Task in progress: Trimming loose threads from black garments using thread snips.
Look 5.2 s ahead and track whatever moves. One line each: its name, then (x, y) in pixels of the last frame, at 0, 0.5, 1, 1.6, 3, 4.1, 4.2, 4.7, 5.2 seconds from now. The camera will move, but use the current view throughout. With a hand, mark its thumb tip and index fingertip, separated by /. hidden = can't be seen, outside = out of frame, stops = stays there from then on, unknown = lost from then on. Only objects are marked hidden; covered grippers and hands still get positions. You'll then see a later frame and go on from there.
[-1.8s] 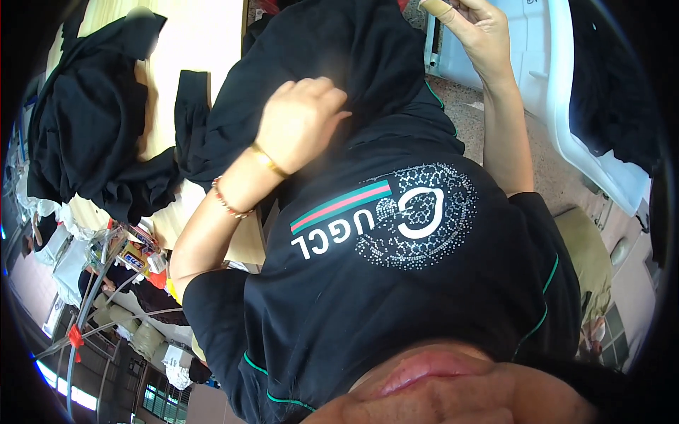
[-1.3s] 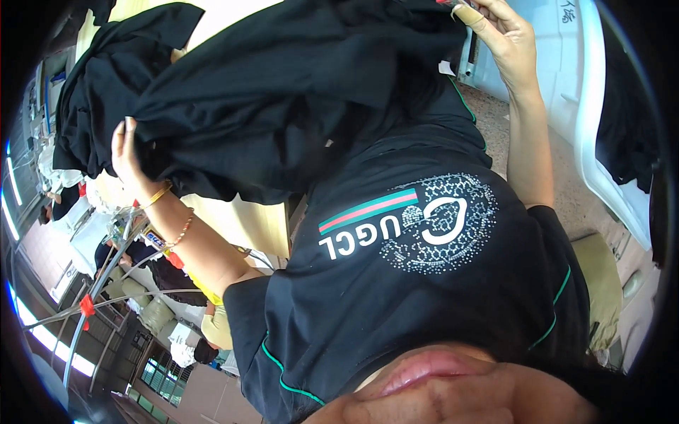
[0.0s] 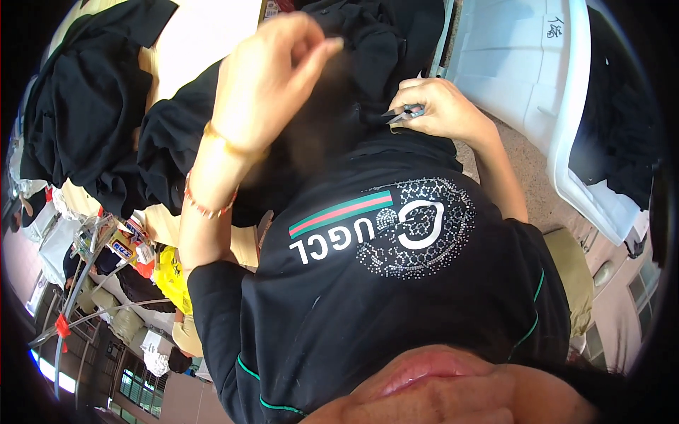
metal thread snips: (404, 114) (401, 115) (405, 114) (422, 57) (369, 72) (371, 54) (385, 51) (351, 90) (300, 98)
black buttoned garment: (297, 122) (313, 99) (315, 101) (286, 71) (276, 116) (270, 115) (273, 134) (275, 143) (266, 152)
left hand: (333, 49)/(312, 46) (347, 11)/(328, 9) (341, 45)/(325, 13) (289, 110)/(300, 94) (305, 147)/(314, 142) (295, 151)/(296, 130) (297, 141)/(283, 109) (268, 115)/(274, 99) (255, 117)/(266, 96)
right hand: (405, 121)/(398, 110) (398, 128)/(393, 116) (401, 127)/(394, 115) (386, 73)/(369, 47) (372, 82)/(353, 60) (369, 67)/(353, 43) (374, 66)/(359, 31) (356, 104)/(324, 76) (309, 107)/(276, 78)

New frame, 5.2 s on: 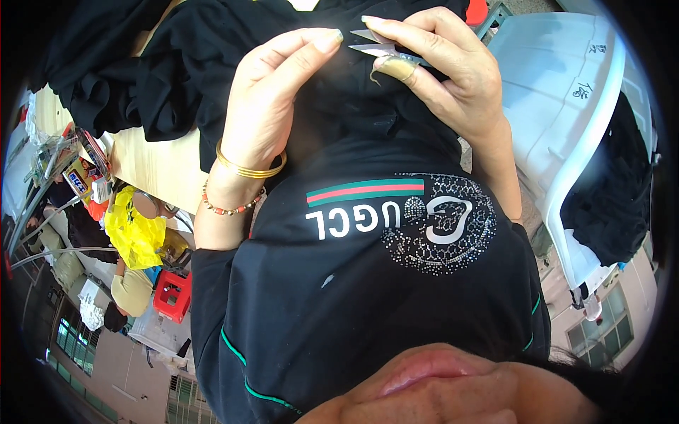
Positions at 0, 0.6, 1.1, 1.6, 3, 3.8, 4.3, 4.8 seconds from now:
metal thread snips: (386, 49) (369, 77) (405, 87) (438, 53) (449, 55) (481, 69) (517, 109) (506, 113)
black buttoned garment: (313, 90) (317, 101) (335, 78) (348, 77) (355, 85) (323, 43) (367, 61) (397, 69)
left hand: (322, 47)/(340, 32) (346, 38)/(335, 56) (368, 10)/(377, 12) (367, 19)/(378, 13) (387, 53)/(406, 39) (379, 107)/(410, 92) outside (406, 32)/(428, 6)
right hand: (387, 62)/(374, 17) (375, 91)/(366, 68) (398, 96)/(389, 65) (430, 67)/(434, 22) (438, 63)/(442, 30) (465, 71)/(474, 57) (513, 92)/(535, 102) (505, 90)/(522, 91)

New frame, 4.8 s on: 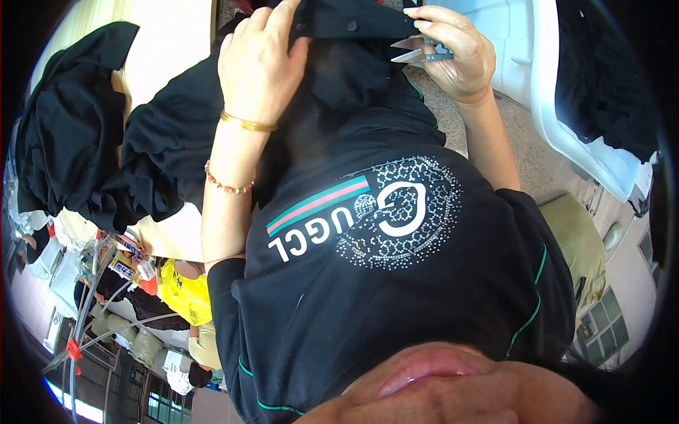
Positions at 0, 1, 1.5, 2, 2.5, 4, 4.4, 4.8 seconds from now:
metal thread snips: (422, 51) (611, 72) hidden outside (440, 7) (390, 11) (338, 29) (318, 41)
black buttoned garment: (313, 74) (364, 64) (152, 139) (79, 167) stops
black buttoned garment: hidden hidden hidden (296, 61) (311, 56) (283, 78) (270, 96) (271, 102)
left hand: (295, 41)/(293, 8) (346, 83)/outside (93, 113)/(93, 76) unknown
right hand: (412, 29)/(416, 20) (570, 40)/(549, 18) unknown

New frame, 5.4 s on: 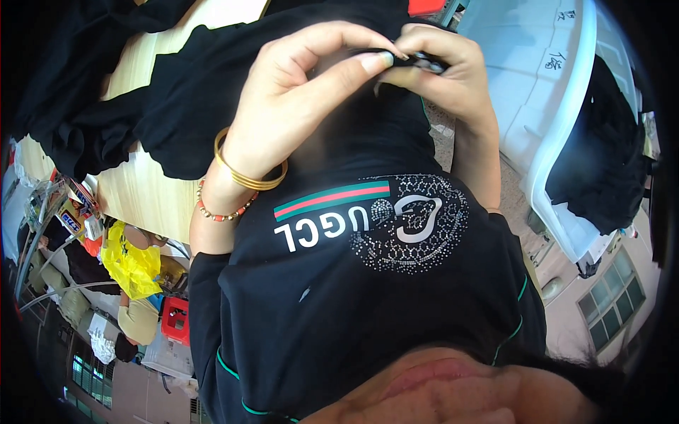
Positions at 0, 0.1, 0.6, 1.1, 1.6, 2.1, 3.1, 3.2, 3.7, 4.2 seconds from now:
metal thread snips: (424, 63) (477, 61) (450, 37) (390, 50) (431, 36) (437, 21) (371, 61) (371, 61) (370, 60) (444, 28)
black buttoned garment: (255, 74) (252, 73) (299, 91) (305, 100) (267, 82) (298, 103) (307, 109) (306, 108) (307, 114) (274, 80)
left hand: (371, 61)/(385, 44) (367, 58)/(379, 39) (316, 57)/(338, 35) (325, 60)/(343, 37) (343, 70)/(346, 49) (330, 74)/(343, 47) (317, 63)/(329, 39) (318, 62)/(330, 39) (320, 61)/(331, 37) (363, 112)/(380, 71)
right hand: (386, 79)/(390, 50) (426, 74)/(437, 59) (419, 45)/(427, 11) (386, 65)/(374, 24) (397, 55)/(401, 46) (389, 9)/outside (372, 74)/(363, 39) (373, 73)/(362, 40) (373, 73)/(362, 40) (403, 27)/outside

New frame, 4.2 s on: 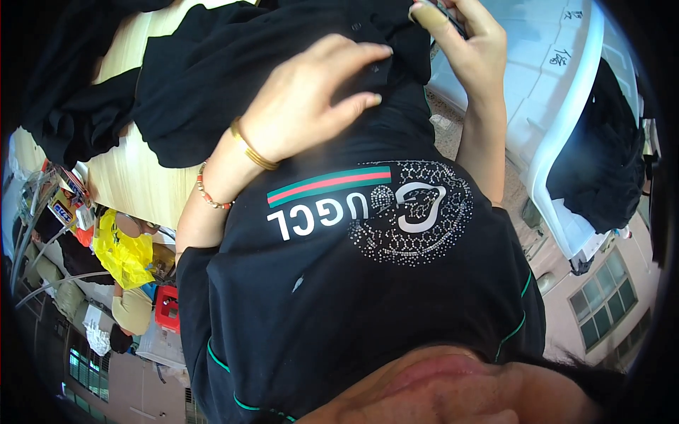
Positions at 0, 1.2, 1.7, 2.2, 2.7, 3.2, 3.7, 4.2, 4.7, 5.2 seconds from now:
metal thread snips: (451, 13) (498, 25) (491, 28) (532, 23) (581, 24) (486, 3) (463, 6) (472, 29) (454, 19) hidden
black buttoned garment: (271, 58) (359, 32) (351, 37) (278, 2) (113, 12) outside hidden hidden hidden hidden
black buttoned garment: hidden hidden hidden hidden hidden (356, 30) (356, 30) (356, 30) (328, 19) (203, 39)
pile of black garments: (80, 122) (80, 122) (80, 122) (80, 122) (80, 122) (80, 122) (75, 29) hidden hidden hidden
left hand: (363, 95)/(382, 54) (286, 61)/(307, 51) (289, 57)/(287, 45) (348, 50)/outside unknown
right hand: (408, 9)/outside (486, 13)/outside (473, 10)/outside (528, 29)/(531, 9) unknown

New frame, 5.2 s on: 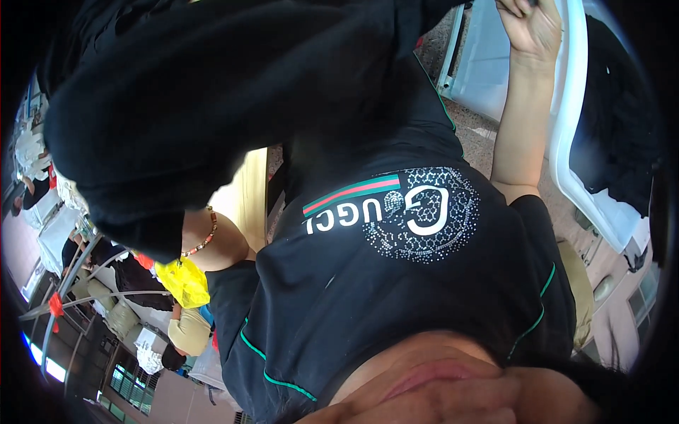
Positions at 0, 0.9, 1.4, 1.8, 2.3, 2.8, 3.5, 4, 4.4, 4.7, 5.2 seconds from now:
metal thread snips: hidden hidden (392, 24) (382, 45) (408, 94) (395, 118) (359, 66) (353, 70) (349, 70) (397, 66) (385, 49)
black buttoned garment: (244, 90) (268, 84) (275, 85) (252, 82) (246, 91) (244, 104) (254, 116) (249, 111) (247, 106) (236, 102) (223, 80)
left hand: (75, 141)/(94, 87) (109, 90)/(87, 92) (243, 80)/(239, 67) (311, 69)/(309, 63) (323, 65)/(317, 51) (307, 76)/(317, 74) (344, 86)/(345, 87) (346, 92)/(343, 90) (345, 92)/(338, 90) (328, 50)/(314, 46) (319, 10)/(316, 13)
right hand: outside outside (375, 37)/(366, 29) (366, 62)/(367, 53) (396, 79)/(389, 64) (390, 103)/(376, 85) (361, 77)/(347, 49) (357, 76)/(340, 49) (353, 77)/(341, 58) (354, 109)/(362, 53) (347, 78)/(350, 33)

